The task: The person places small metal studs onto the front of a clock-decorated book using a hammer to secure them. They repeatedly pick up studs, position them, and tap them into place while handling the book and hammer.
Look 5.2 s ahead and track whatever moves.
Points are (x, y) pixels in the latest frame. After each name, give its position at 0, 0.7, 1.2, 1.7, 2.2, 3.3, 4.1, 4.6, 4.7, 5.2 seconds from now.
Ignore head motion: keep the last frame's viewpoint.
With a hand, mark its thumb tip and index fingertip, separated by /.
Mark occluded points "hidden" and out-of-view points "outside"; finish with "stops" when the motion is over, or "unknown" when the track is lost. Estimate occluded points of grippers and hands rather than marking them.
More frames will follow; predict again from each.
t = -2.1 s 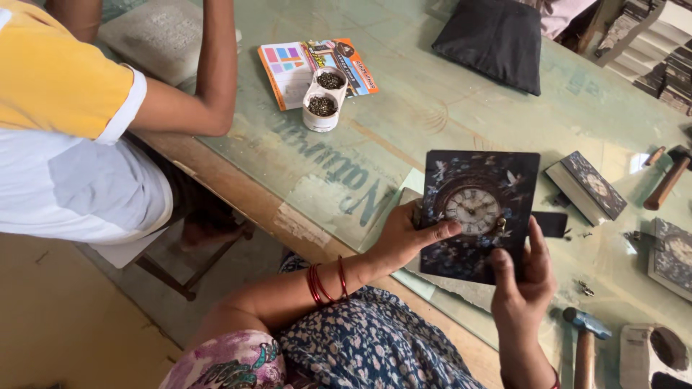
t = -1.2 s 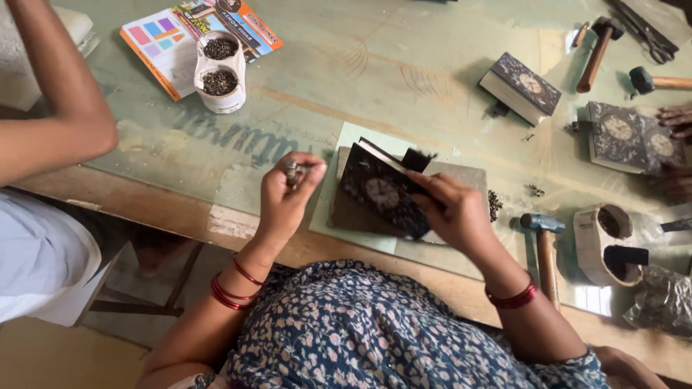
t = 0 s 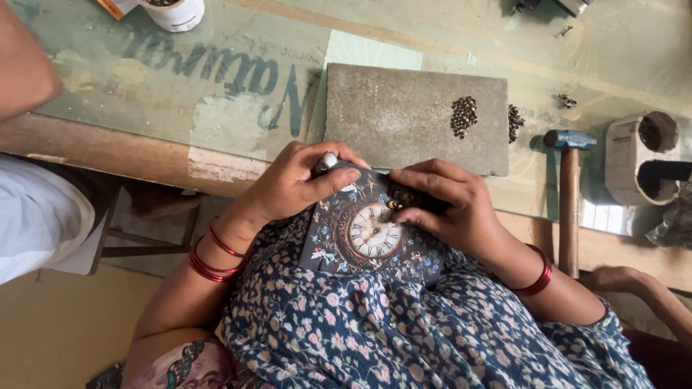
dark floral clock-cover book: (374, 227) (100, 279) hidden hidden hidden hidden hidden hidden hidden hidden
dark floral clock-cover book: (562, 4) (562, 4) (562, 4) outside outside (350, 68) (368, 57) (372, 57) stops
small steel punch: (327, 162) hidden hidden hidden hidden hidden (346, 150) stops
left hand: (356, 178)/(365, 173) (82, 243)/(103, 235) (116, 249)/(127, 249) (141, 230)/(149, 235) (135, 229)/(143, 237) (317, 143)/(310, 115) (342, 141)/(353, 123) (346, 142)/(349, 129) stops
right hand: (400, 221)/(396, 172) (517, 57)/(517, 47) (565, 46)/(611, 11) (544, 22)/outside outside (400, 141)/(390, 128) (514, 140)/(520, 125) (509, 136)/(512, 124) (508, 137)/(512, 127) (509, 139)/(512, 138)

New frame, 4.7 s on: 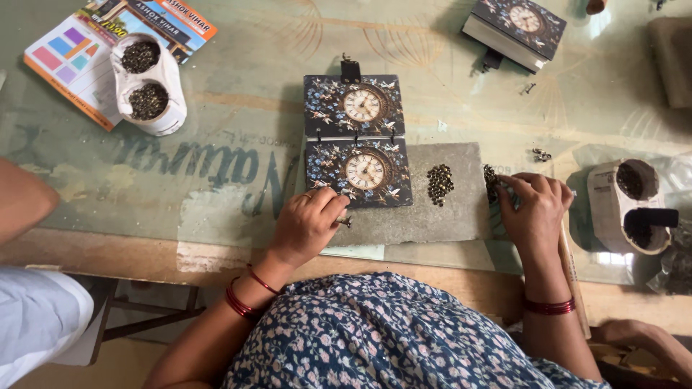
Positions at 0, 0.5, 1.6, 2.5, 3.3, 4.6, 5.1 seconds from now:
dark floral clock-cover book: (357, 140) (361, 146) (378, 177) (300, 183) (282, 204) (266, 207) (306, 170)
small steel punch: (345, 221) (342, 218) (339, 207) (341, 204) (343, 210) (341, 211) (356, 133)
left hand: (342, 213)/(343, 203) (344, 214)/(342, 201) (340, 205)/(340, 189) (344, 201)/(334, 192) (341, 203)/(331, 201) (332, 201)/(329, 195) (350, 133)/(349, 140)
right hand: (499, 189)/(502, 179) (501, 190)/(504, 189) (500, 182)/(504, 183) (500, 172)/(501, 171) (497, 163)/(499, 160) (502, 192)/(500, 187) (410, 175)/(405, 177)

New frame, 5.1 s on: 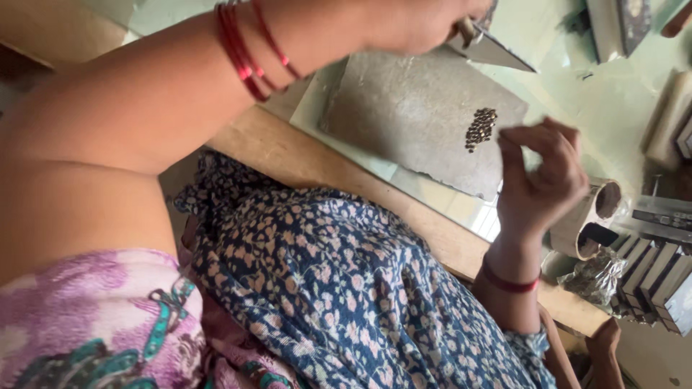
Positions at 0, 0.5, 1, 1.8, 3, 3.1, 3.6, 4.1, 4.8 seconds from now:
dark floral clock-cover book: (492, 41) (467, 24) (453, 26) (453, 27) (509, 6) (516, 8) (512, 15) (508, 11) (496, 11)
small steel punch: (469, 30) outside outside outside (488, 8) (492, 0) outside outside (486, 14)
left hand: (464, 23)/(450, 29) outside outside (506, 8)/outside (479, 15)/(492, 1) (484, 14)/outside (494, 11)/outside (495, 23)/outside (475, 38)/(480, 16)
right hand: (504, 137)/(508, 138) (483, 49)/(488, 47) (481, 30)/(489, 23) (480, 29)/(489, 25) (506, 194)/(505, 192) (511, 188)/(512, 189) (515, 50)/(531, 45) (504, 49)/(518, 43) (493, 56)/(521, 34)

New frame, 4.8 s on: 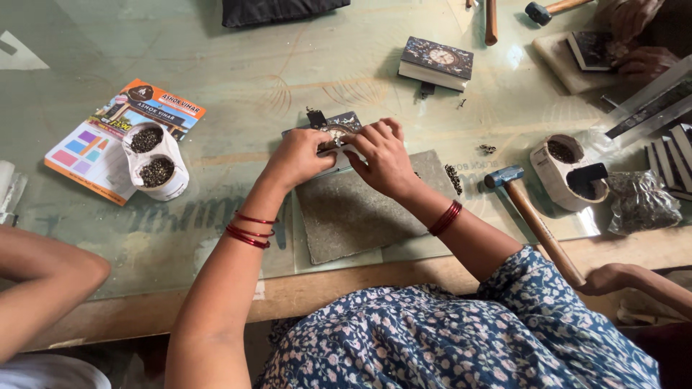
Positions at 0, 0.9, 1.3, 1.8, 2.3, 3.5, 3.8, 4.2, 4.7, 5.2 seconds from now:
dark floral clock-cover book: (330, 140) (345, 157) (344, 161) (349, 159) (354, 155) (346, 155) (347, 158) (348, 157) (353, 163) (350, 164)
blue-headed hammer with wooden handle: (531, 219) (531, 219) (531, 219) (531, 219) (531, 219) (530, 211) (500, 205) (382, 194) (509, 210) (525, 235)
small steel punch: (330, 144) (357, 237) (375, 242) (378, 244) (373, 249) (371, 247) (372, 247) (371, 246) (364, 241) (360, 240)
small brass clasp plate: hidden hidden hidden (477, 142) (359, 199) (356, 201) (358, 201) (356, 202) (362, 208) (359, 208)
left hand: (335, 156)/(330, 146) (352, 228)/(355, 203) (354, 228)/(359, 202) (356, 231)/(361, 204) (362, 239)/(359, 213) (359, 235)/(358, 210) (359, 237)/(358, 210) (357, 237)/(357, 208) (357, 231)/(362, 217) (362, 231)/(362, 209)
right hand: (350, 155)/(347, 138) (390, 200)/(385, 183) (503, 154)/(504, 146) (474, 149)/(471, 144) (367, 198)/(365, 191) (525, 220)/(540, 200) (500, 213)/(502, 195) (390, 204)/(379, 183) (509, 222)/(516, 201) (480, 208)/(477, 197)

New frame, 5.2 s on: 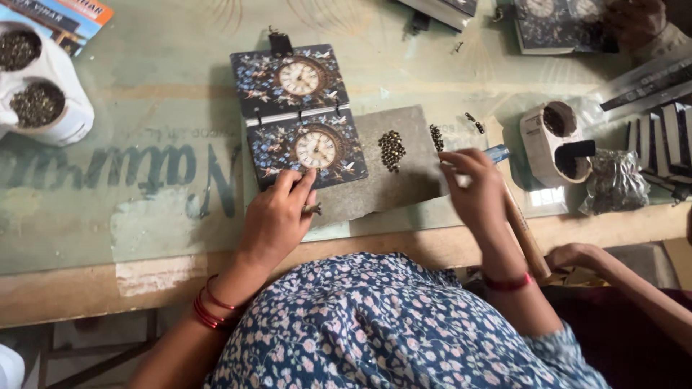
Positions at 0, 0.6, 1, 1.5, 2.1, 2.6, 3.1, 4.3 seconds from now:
dark floral clock-cover book: (298, 117) (292, 111) (288, 111) (286, 111) (287, 117) (283, 117) (286, 116) (307, 113)
small steel punch: (313, 209) (313, 207) (314, 207) (315, 208) (312, 208) (309, 208) (303, 209) (288, 144)
left hand: (315, 198)/(314, 172) (315, 199)/(309, 171) (313, 212)/(306, 176) (314, 212)/(306, 176) (312, 207)/(303, 179) (311, 201)/(304, 175) (307, 195)/(297, 180) (297, 156)/(302, 141)
right hand: (447, 168)/(445, 156) (400, 156)/(402, 149) (330, 170)/(327, 164) (324, 169)/(323, 161) (331, 163)/(333, 155) (401, 174)/(401, 168) (363, 178)/(364, 171) (315, 169)/(319, 151)

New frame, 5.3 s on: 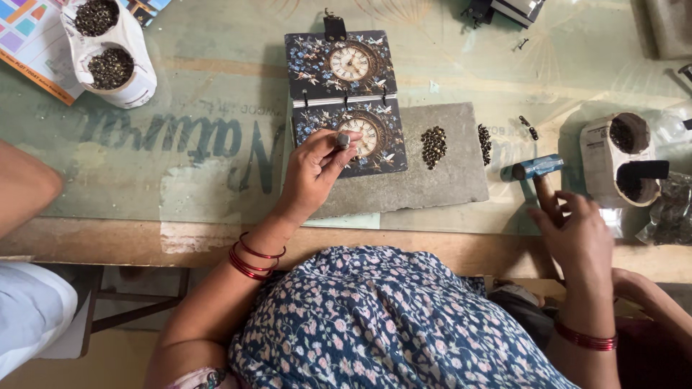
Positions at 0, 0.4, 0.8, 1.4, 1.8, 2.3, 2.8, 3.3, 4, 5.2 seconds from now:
blue-headed hammer with wooden handle: (545, 197) (540, 185) (513, 168) (468, 158) (469, 212) (427, 236) (402, 221) stops
small steel punch: (341, 143) (354, 143) (352, 145) (343, 140) (342, 131) (352, 136) (353, 134) (351, 130) (353, 133) (328, 126)
left hand: (352, 150)/(359, 137) (358, 153)/(360, 144) (359, 155)/(359, 149) (354, 147)/(355, 143) (352, 139)/(358, 131) (360, 145)/(364, 138) (360, 144)/(363, 136) (361, 140)/(362, 135) (361, 143)/(361, 138) (339, 132)/(342, 124)
right hand: (535, 210)/(561, 196) (537, 192)/(541, 176) (476, 182)/(480, 167) (473, 173)/(469, 162) (461, 223)/(472, 204) (416, 250)/(423, 226) (404, 215)/(405, 201) (393, 89)/(390, 77) (410, 154)/(406, 146) (357, 163)/(355, 155)

